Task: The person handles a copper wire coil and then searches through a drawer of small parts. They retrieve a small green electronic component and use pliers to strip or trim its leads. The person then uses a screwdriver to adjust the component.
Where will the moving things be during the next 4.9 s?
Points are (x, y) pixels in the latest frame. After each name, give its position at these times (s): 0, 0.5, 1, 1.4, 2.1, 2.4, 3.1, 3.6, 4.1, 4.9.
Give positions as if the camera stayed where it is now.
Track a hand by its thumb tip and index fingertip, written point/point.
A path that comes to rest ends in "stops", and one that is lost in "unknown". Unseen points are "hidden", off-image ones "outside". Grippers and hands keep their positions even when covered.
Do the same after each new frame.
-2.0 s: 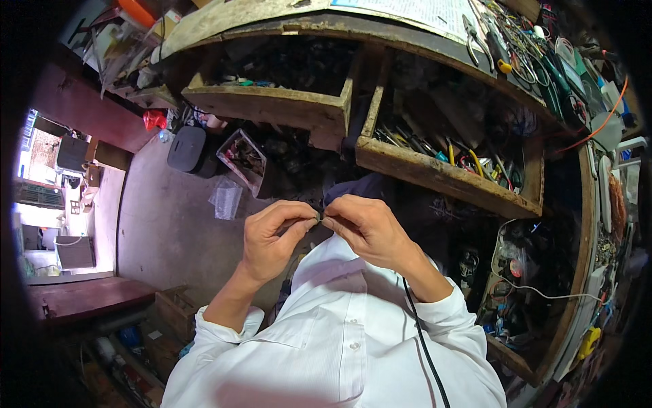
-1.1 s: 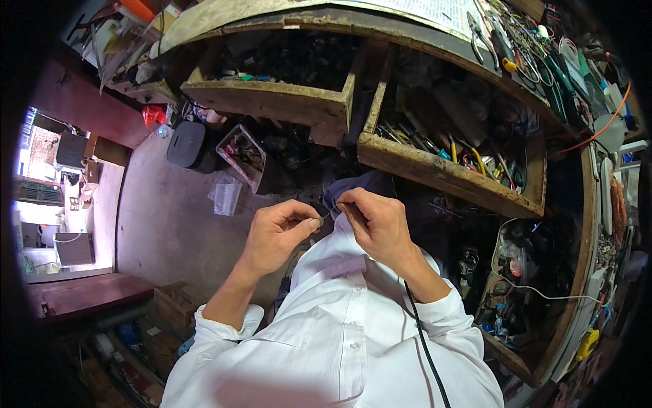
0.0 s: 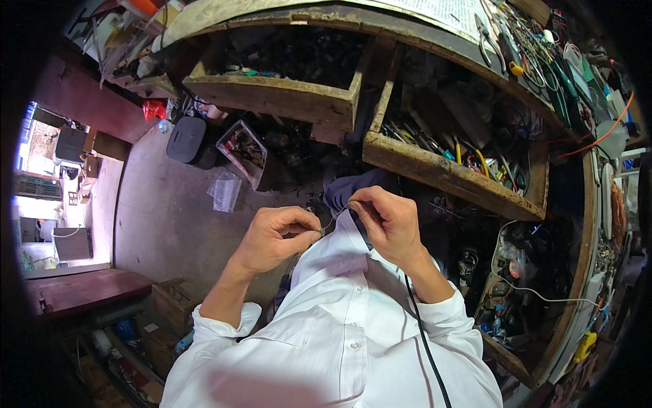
thin copper wire strand: (334, 217) (325, 225) (336, 217) (349, 205) (362, 222) (354, 218) (326, 177) (432, 172) (463, 161) (471, 132)
small dark coil core: (322, 232) (321, 223) (311, 217) (319, 233) hidden hidden hidden hidden hidden hidden
left hand: (313, 239)/(316, 231) (313, 228)/(315, 219) (302, 218)/(303, 212) (313, 231)/(317, 221) (243, 167)/(233, 160) (339, 214)/(343, 191) (236, 166)/(255, 191) (258, 144)/(254, 160) (354, 214)/(352, 116) (356, 108)/(342, 143)
right hand: (356, 206)/(355, 199) (336, 232)/(338, 225) (363, 219)/(367, 216) (374, 198)/(376, 194) (379, 218)/(382, 218) (366, 220)/(368, 214) (379, 202)/(383, 202) (501, 190)/(490, 201) (464, 180)/(458, 191) (581, 132)/(569, 130)

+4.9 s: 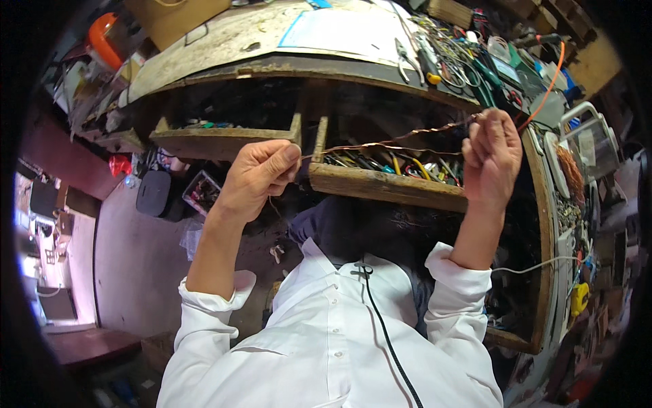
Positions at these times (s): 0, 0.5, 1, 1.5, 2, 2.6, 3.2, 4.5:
thin copper wire strand: (387, 143) (313, 127) (247, 154) (212, 201) (323, 235) (314, 197) (311, 198) (405, 164)
bundle of coiled copper wire: (570, 175) (570, 175) (570, 175) (570, 175) (570, 175) (570, 175) (564, 163) (430, 167)
left hand: (292, 145)/(286, 175) (181, 137)/(200, 154) (95, 154)/(97, 138) (168, 60)/(203, 72) (356, 177)/(356, 202) (321, 161)/(318, 185) (317, 168)/(312, 190) (417, 189)/(408, 189)
right hand: (495, 112)/(483, 114) (447, 136)/(443, 146) (382, 163)/(382, 172) (344, 196)/(337, 185) (350, 211)/(353, 195) (471, 156)/(478, 145) (567, 177)/(572, 165) (419, 185)/(417, 129)

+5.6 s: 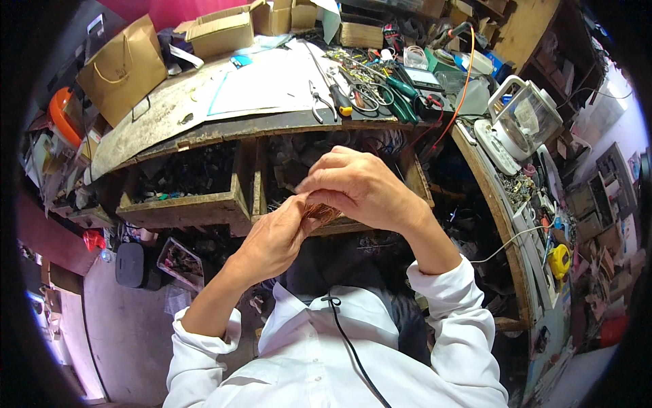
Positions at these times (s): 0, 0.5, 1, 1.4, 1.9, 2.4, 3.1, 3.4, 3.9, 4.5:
bundle of coiled copper wire: (320, 211) (311, 199) (294, 218) (238, 156) (225, 168) (250, 211) (280, 237) (259, 196) (265, 235) (276, 254)
left hand: (314, 221)/(312, 190) (310, 213)/(306, 182) (316, 204)/(325, 198) (252, 129)/(262, 141) (226, 133)/(255, 149) (275, 207)/(280, 196) (283, 259)/(290, 231) (266, 220)/(270, 202) (276, 248)/(277, 224) (267, 261)/(267, 242)
right hand: (316, 200)/(308, 189) (325, 189)/(321, 183) (310, 187)/(307, 181) (294, 179)/(279, 174) (269, 208)/(272, 225) (292, 223)/(299, 213) (292, 209)/(301, 203) (289, 211)/(290, 219) (287, 240)/(301, 233) (274, 242)/(279, 231)

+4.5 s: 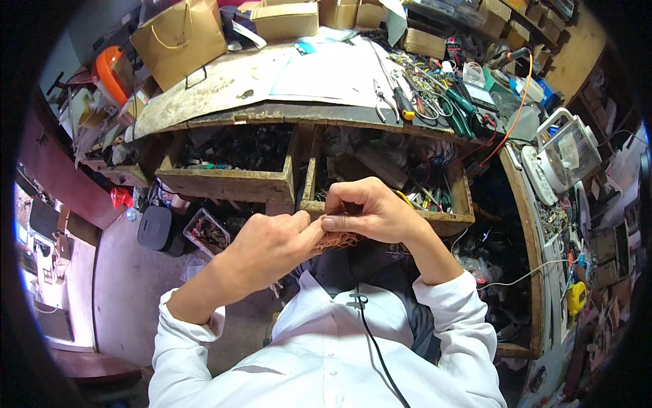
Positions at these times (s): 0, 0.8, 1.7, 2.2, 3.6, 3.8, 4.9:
bundle of coiled copper wire: (332, 239) (322, 230) (317, 212) (315, 200) (384, 192) (418, 195) (491, 206)
left hand: (312, 246)/(316, 227) (306, 250)/(335, 244) (316, 233)/(322, 212) (318, 220)/(317, 193) (359, 231)/(350, 186) (354, 230)/(357, 191) (379, 236)/(388, 183)
right hand: (325, 228)/(331, 218) (350, 235)/(344, 223) (336, 224)/(341, 219) (339, 223)/(339, 219) (354, 200)/(348, 196) (369, 196)/(365, 189) (445, 214)/(450, 196)

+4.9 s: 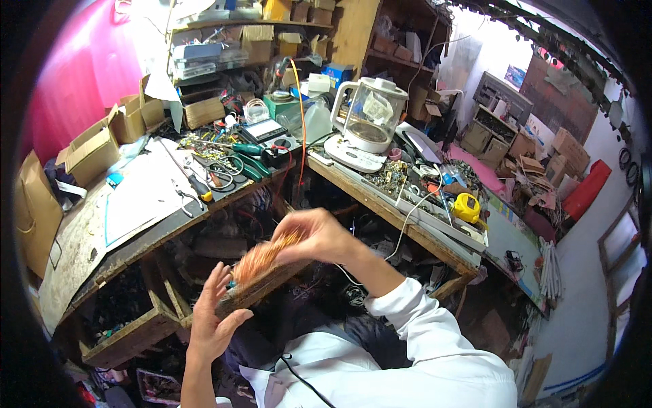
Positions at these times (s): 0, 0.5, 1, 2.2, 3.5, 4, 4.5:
bundle of coiled copper wire: (266, 256) (359, 137) (372, 146) (337, 165) hidden hidden hidden
small green electronic component: (230, 285) (233, 291) (233, 287) (172, 342) hidden hidden hidden
left hand: (249, 310)/(224, 267) (228, 297)/(228, 290) (234, 297)/(235, 288) (169, 345)/(164, 340) (134, 324)/(126, 328) (123, 315)/(123, 313) (117, 310)/(119, 312)
right hand: (282, 258)/(277, 240) (367, 145)/(375, 134) (391, 156)/(395, 144) (196, 311)/(188, 309) (168, 329)/(151, 320) (167, 328)/(156, 323) (173, 328)/(153, 319)

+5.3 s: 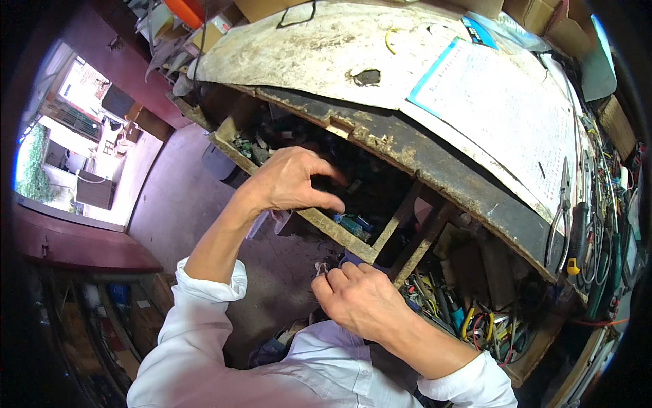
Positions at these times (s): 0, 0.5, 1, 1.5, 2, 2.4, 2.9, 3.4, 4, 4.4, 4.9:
left hand: (337, 205)/(334, 181) (325, 181)/(334, 173) (322, 179)/(328, 169) (329, 195)/(337, 168) (336, 196)/(336, 178) (330, 184)/(333, 173) (332, 176)/(339, 163) (334, 194)/(347, 169) (327, 163)/(322, 152) (366, 189)/(375, 159) (352, 201)/(345, 182)
right hand: (333, 297)/(333, 288) (330, 296)/(335, 291) (331, 297)/(335, 291) (330, 300)/(331, 291) (331, 298)/(333, 290) (330, 298)/(334, 292) (334, 297)/(337, 289) (335, 289)/(336, 280) (334, 282)/(333, 269) (336, 277)/(336, 265) (343, 272)/(343, 266)

